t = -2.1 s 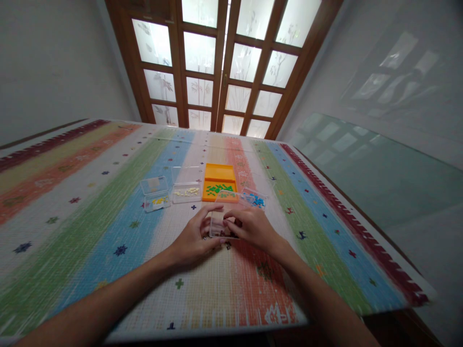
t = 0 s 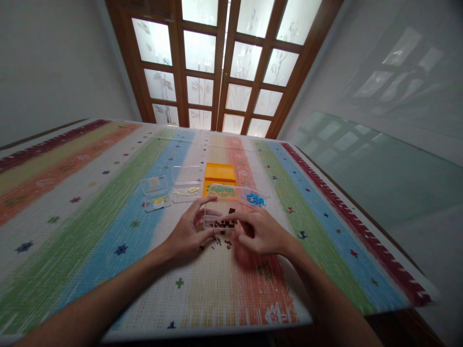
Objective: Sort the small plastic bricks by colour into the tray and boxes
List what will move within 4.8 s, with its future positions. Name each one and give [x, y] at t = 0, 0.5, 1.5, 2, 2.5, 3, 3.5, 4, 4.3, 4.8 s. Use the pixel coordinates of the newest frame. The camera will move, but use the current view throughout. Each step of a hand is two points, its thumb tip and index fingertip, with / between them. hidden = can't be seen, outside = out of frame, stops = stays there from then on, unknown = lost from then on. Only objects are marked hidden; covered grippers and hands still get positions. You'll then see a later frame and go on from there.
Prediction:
clear hinged plastic box of brown bricks: [220, 218] [212, 205] [215, 210] [215, 211] [224, 224] [223, 223] [223, 222] stops
small brown brick: [226, 241] [226, 241] [225, 241] [225, 235] [224, 217] [224, 218] [227, 217] [224, 219] hidden hidden
left hand: [220, 231]/[216, 202] [212, 218]/[202, 190] [216, 223]/[207, 194] [216, 225]/[209, 195] [228, 240]/[223, 209] [227, 239]/[222, 208] [227, 238]/[221, 208] [225, 238]/[220, 206] [227, 238]/[221, 206] [223, 233]/[217, 203]
right hand: [236, 233]/[224, 225] [232, 255]/[231, 245] [235, 241]/[224, 246] [231, 239]/[226, 240] [230, 219]/[226, 220] [230, 219]/[226, 221] [228, 216]/[230, 221] [232, 218]/[227, 220] [236, 225]/[224, 228] [240, 224]/[228, 224]

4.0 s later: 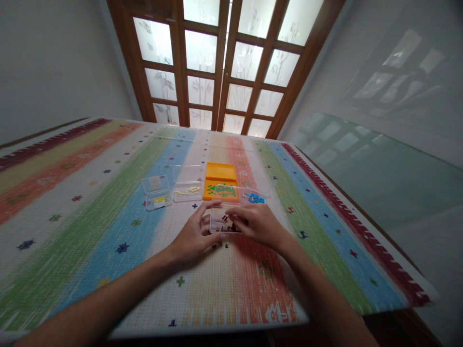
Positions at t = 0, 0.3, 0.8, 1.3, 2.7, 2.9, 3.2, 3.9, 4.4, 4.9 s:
clear hinged plastic box of brown bricks: [224, 221] [224, 221] [222, 219] [214, 203] [225, 223] [225, 222] [220, 214] [215, 208] stops
left hand: [227, 237]/[221, 206] [228, 237]/[222, 205] [224, 232]/[218, 202] [215, 218]/[205, 190] [226, 238]/[226, 208] [227, 237]/[224, 207] [221, 228]/[215, 199] [216, 221]/[208, 193] stops
right hand: [233, 217]/[228, 219] [237, 225]/[224, 227] [241, 223]/[229, 224] [233, 249]/[230, 248] [221, 230]/[213, 232] [227, 231]/[213, 229] [232, 242]/[226, 246] [229, 248]/[225, 248] [235, 246]/[223, 249] [232, 243]/[224, 247]

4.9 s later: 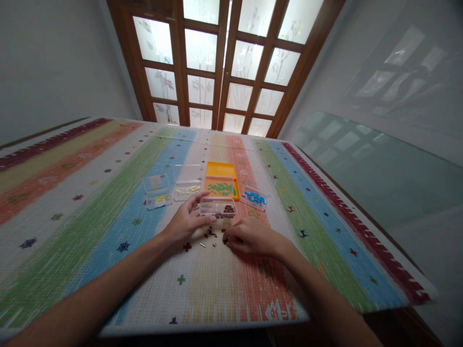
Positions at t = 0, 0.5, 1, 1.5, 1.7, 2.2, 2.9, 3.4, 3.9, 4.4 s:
clear hinged plastic box of brown bricks: [218, 208] [217, 209] [220, 218] [219, 212] [219, 213] [218, 213] [219, 213] [219, 214] [217, 210] [215, 208]
small brown brick: [225, 240] [227, 236] [215, 212] [211, 208] hidden hidden hidden hidden hidden hidden
left hand: [215, 218]/[210, 194] [216, 221]/[210, 194] [221, 234]/[218, 201] [219, 228]/[214, 196] [219, 229]/[214, 197] [218, 228]/[215, 197] [218, 227]/[214, 196] [219, 229]/[215, 197] [216, 224]/[211, 193] [214, 222]/[208, 191]
right hand: [232, 241]/[225, 246] [232, 238]/[228, 238] [218, 215]/[216, 216] [229, 211]/[221, 213] [223, 214]/[215, 215] [220, 216]/[214, 218] [216, 222]/[207, 224] [217, 227]/[216, 229] [237, 229]/[231, 231] [229, 234]/[224, 235]

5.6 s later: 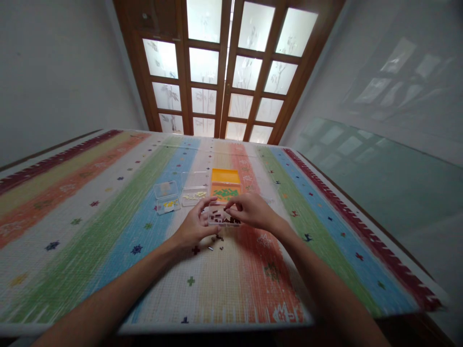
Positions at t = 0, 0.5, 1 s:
right hand: [230, 210]/[225, 212] [230, 212]/[221, 213] [227, 237]/[224, 240]

